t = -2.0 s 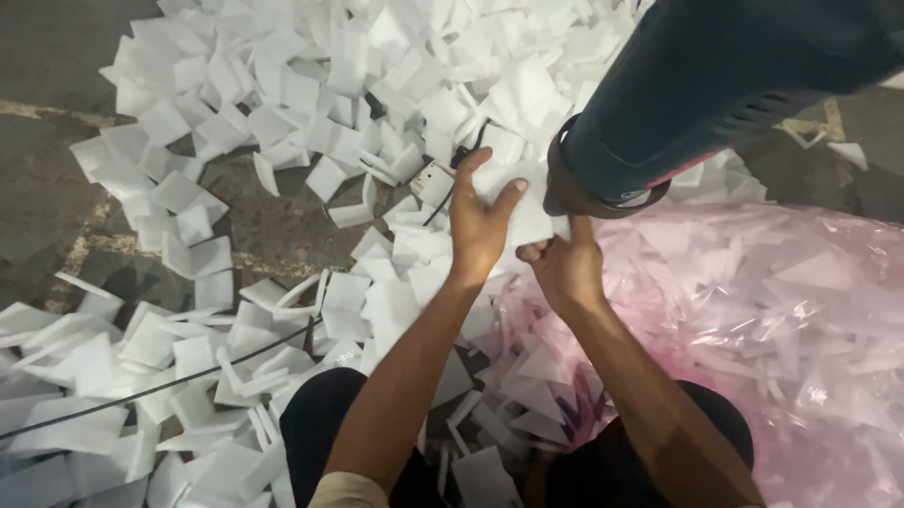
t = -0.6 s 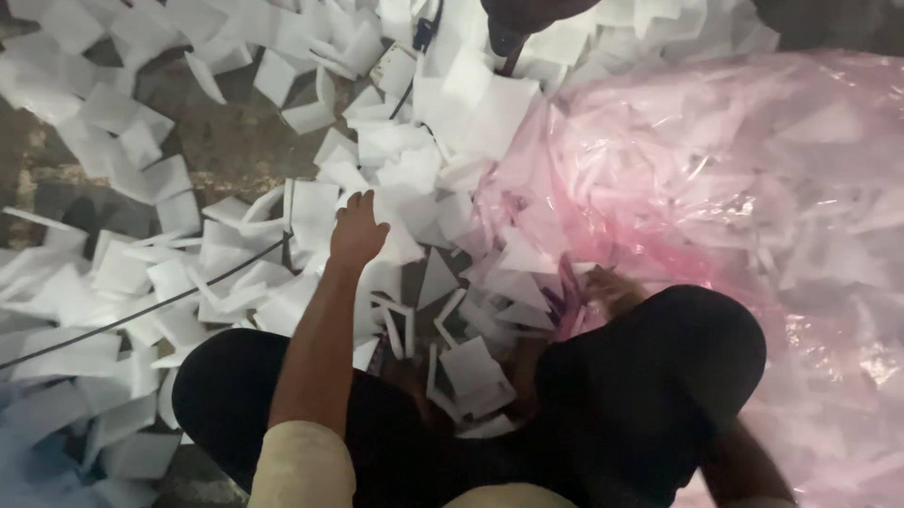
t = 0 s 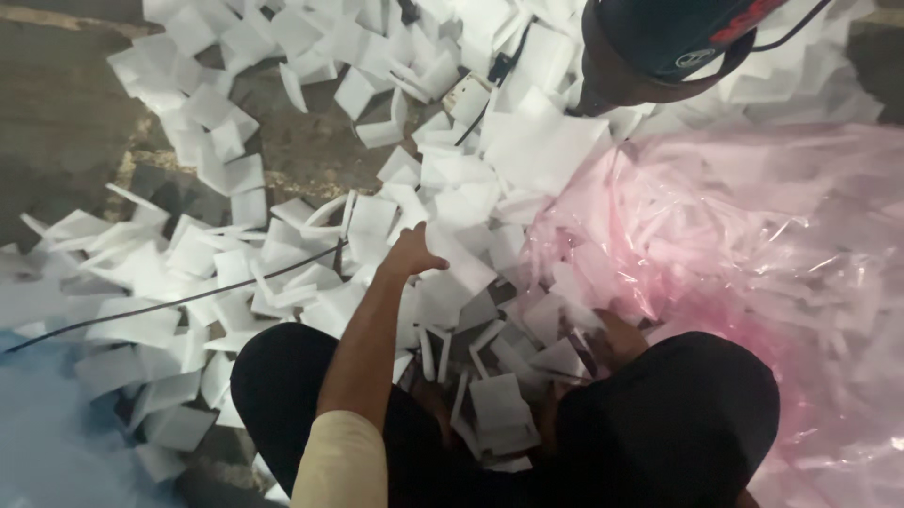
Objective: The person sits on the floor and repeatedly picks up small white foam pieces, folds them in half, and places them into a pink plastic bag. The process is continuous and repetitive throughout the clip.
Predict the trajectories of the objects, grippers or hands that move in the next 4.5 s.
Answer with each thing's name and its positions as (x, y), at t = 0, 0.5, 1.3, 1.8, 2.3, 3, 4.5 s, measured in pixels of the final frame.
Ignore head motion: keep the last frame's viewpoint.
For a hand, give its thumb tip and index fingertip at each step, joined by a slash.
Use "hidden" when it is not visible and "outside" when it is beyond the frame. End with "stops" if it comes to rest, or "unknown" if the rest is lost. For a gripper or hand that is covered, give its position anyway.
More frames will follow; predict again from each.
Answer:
folded white foam sheet: (455, 264) (492, 257) (513, 242) (526, 229) (529, 235) (567, 171) (534, 170)
white foam triangle: hidden (819, 265) (563, 301) (573, 232) (583, 222) (605, 150) (581, 186)
left hand: (446, 267)/(422, 222) (483, 250)/(481, 221) (494, 227)/(499, 215) (521, 251)/(511, 203) (537, 246)/(515, 189) (571, 145)/(551, 107) (538, 167)/(523, 123)
right hand: (593, 334)/(591, 318) (806, 285)/(822, 255) (589, 303)/(572, 273) (584, 258)/(594, 204) (601, 249)/(588, 227) (613, 157)/(587, 137) (608, 178)/(571, 172)

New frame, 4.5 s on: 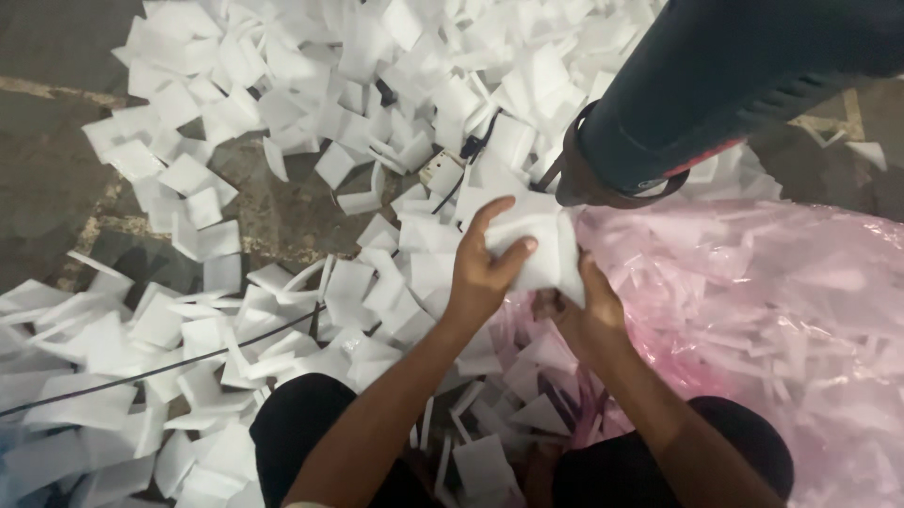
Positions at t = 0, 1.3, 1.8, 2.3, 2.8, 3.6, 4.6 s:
folded white foam sheet: hidden hidden hidden (572, 363) (544, 289) (544, 292) (547, 250)
white foam triangle: hidden hidden hidden hidden (611, 282) (586, 278) (587, 231)
left hand: (530, 245)/(513, 204) (506, 339)/(500, 304) (491, 372)/(491, 357) (541, 353)/(543, 336) (507, 287)/(519, 269) (549, 309)/(521, 257) (559, 237)/(538, 198)
right hand: (591, 254)/(555, 245) (716, 344)/(700, 318) (680, 346)/(680, 330) (695, 297)/(693, 278) (641, 290)/(641, 262) (598, 309)/(588, 258) (600, 245)/(589, 209)

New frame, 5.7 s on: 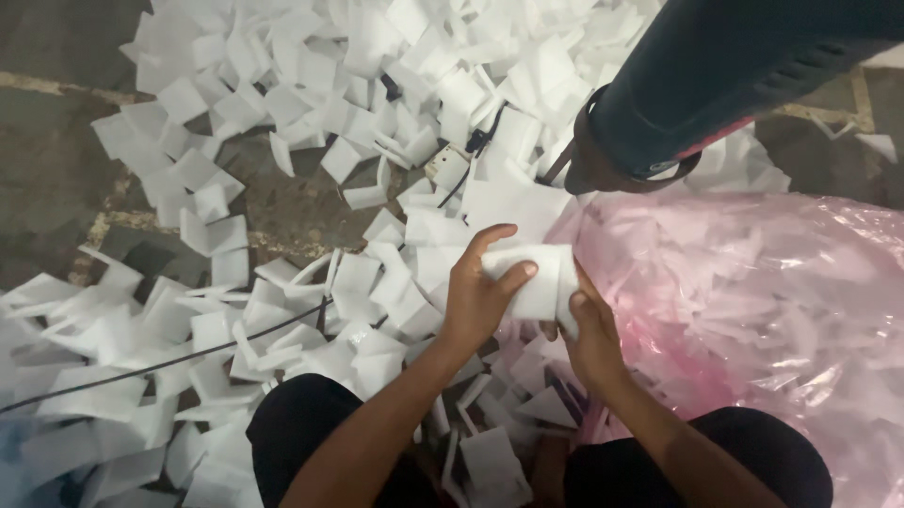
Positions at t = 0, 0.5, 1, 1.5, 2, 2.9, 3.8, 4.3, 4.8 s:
folded white foam sheet: (525, 282) (534, 196) (525, 278) (598, 304) hidden hidden hidden hidden hidden
white foam triangle: (568, 289) (578, 215) (559, 275) (623, 304) hidden hidden hidden hidden hidden
folded white foam sheet: hidden hidden hidden hidden hidden hidden (535, 306) (518, 300) (528, 257)
white foam triangle: hidden hidden hidden hidden hidden hidden (621, 295) (565, 282) (573, 231)
left hand: (533, 266)/(516, 230) (539, 174)/(524, 159) (531, 261)/(522, 241) (513, 316)/(505, 285) (475, 357)/(482, 339) (486, 354)/(494, 322) (522, 316)/(524, 275) (532, 320)/(505, 265) (538, 244)/(521, 206)
right hand: (574, 293)/(561, 256) (601, 197)/(563, 193) (550, 300)/(557, 268) (633, 311)/(624, 280) (686, 374)/(686, 353) (643, 331)/(645, 310) (647, 310)/(642, 270) (582, 318)/(569, 270) (597, 244)/(556, 224)

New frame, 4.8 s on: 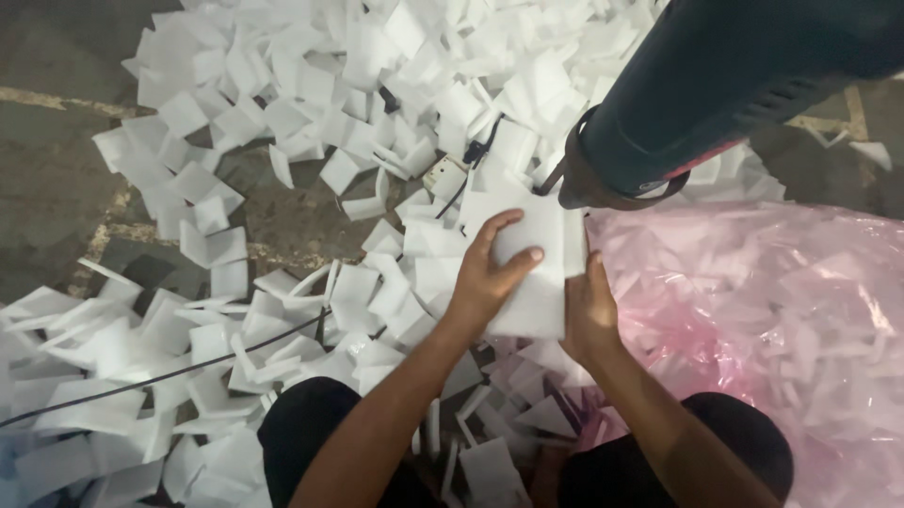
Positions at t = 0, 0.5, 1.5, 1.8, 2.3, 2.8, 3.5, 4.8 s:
folded white foam sheet: (528, 268) (530, 265) (523, 299) (530, 235) (532, 226) (531, 274) hidden hidden
white foam triangle: (573, 243) (568, 244) (567, 306) (573, 247) (568, 234) (561, 269) hidden hidden
left hand: (538, 255)/(521, 218) (542, 259)/(520, 213) (534, 280)/(509, 231) (537, 213)/(513, 180) (538, 204)/(518, 174) (517, 270)/(505, 236) (428, 337)/(428, 305) (508, 314)/(505, 264)
right hand: (597, 255)/(557, 235) (576, 263)/(568, 227) (572, 304)/(557, 270) (595, 240)/(565, 229) (583, 241)/(567, 211) (562, 299)/(571, 250) (660, 388)/(648, 367) (609, 322)/(611, 281)

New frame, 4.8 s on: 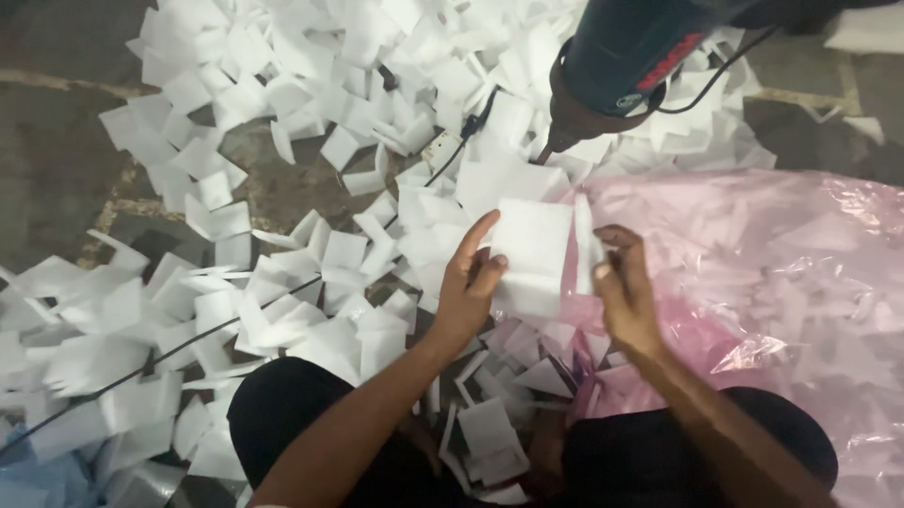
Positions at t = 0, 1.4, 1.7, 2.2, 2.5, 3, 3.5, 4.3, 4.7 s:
folded white foam sheet: (531, 254) (522, 215) (524, 237) (521, 256) (520, 249) (521, 149) (524, 224) hidden hidden
white foam triangle: (585, 246) (560, 190) (556, 227) (561, 248) (559, 254) (565, 168) (558, 218) hidden hidden
left hand: (504, 263)/(501, 218) (535, 199)/(521, 161) (533, 285)/(527, 219) (527, 271)/(509, 211) (527, 228)/(509, 194) (527, 124)/(505, 106) (530, 202)/(516, 179) (459, 380)/(446, 355) (441, 380)/(439, 334)
right hand: (599, 268)/(600, 231) (576, 197)/(554, 182) (557, 270)/(567, 221) (542, 290)/(574, 229) (562, 267)/(559, 220) (582, 149)/(549, 161) (547, 249)/(560, 207) (650, 278)/(655, 257) (807, 312)/(817, 311)

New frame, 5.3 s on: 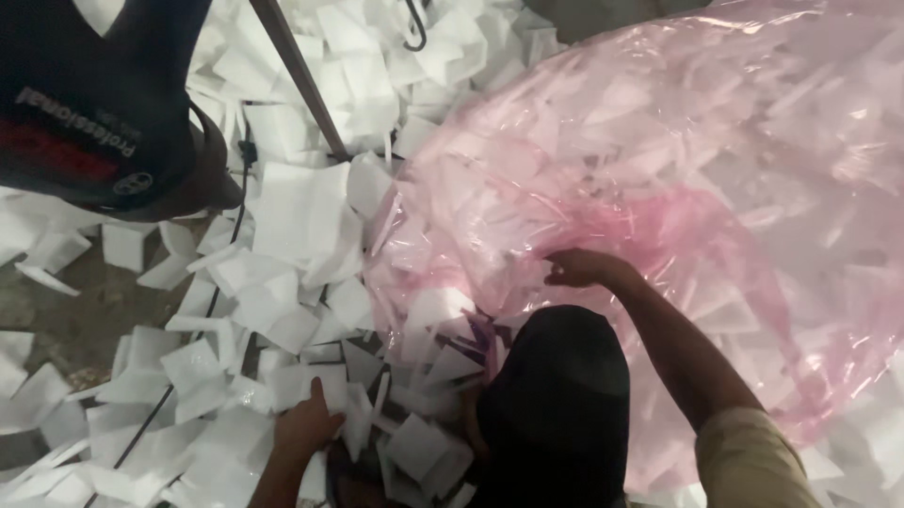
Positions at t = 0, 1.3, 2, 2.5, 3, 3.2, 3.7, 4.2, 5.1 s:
folded white foam sheet: (308, 388) (331, 389) (336, 390) (361, 396) (336, 348) (318, 358) (279, 363) (295, 330) (287, 331)
white foam triangle: hidden hidden hidden hidden (519, 248) (410, 304) (294, 329) (302, 285) (293, 305)
pink plastic bag of foam: (664, 219) (622, 221) (590, 207) (547, 235) stops
left hand: (342, 420)/(311, 380) (345, 410)/(326, 378) (335, 390)/(321, 390) (350, 376)/(332, 357) (301, 350)/(301, 325) (283, 363)/(273, 332) (276, 395)/(226, 352) (260, 336)/(237, 298) (279, 379)/(229, 319)
right hand: (547, 267)/(556, 263) (493, 280)/(507, 265) (489, 194)/(497, 182) (483, 283)/(482, 254) (529, 256)/(506, 222) (438, 310)/(394, 266) (311, 381)/(315, 301) (328, 296)/(311, 263) (316, 353)/(319, 278)

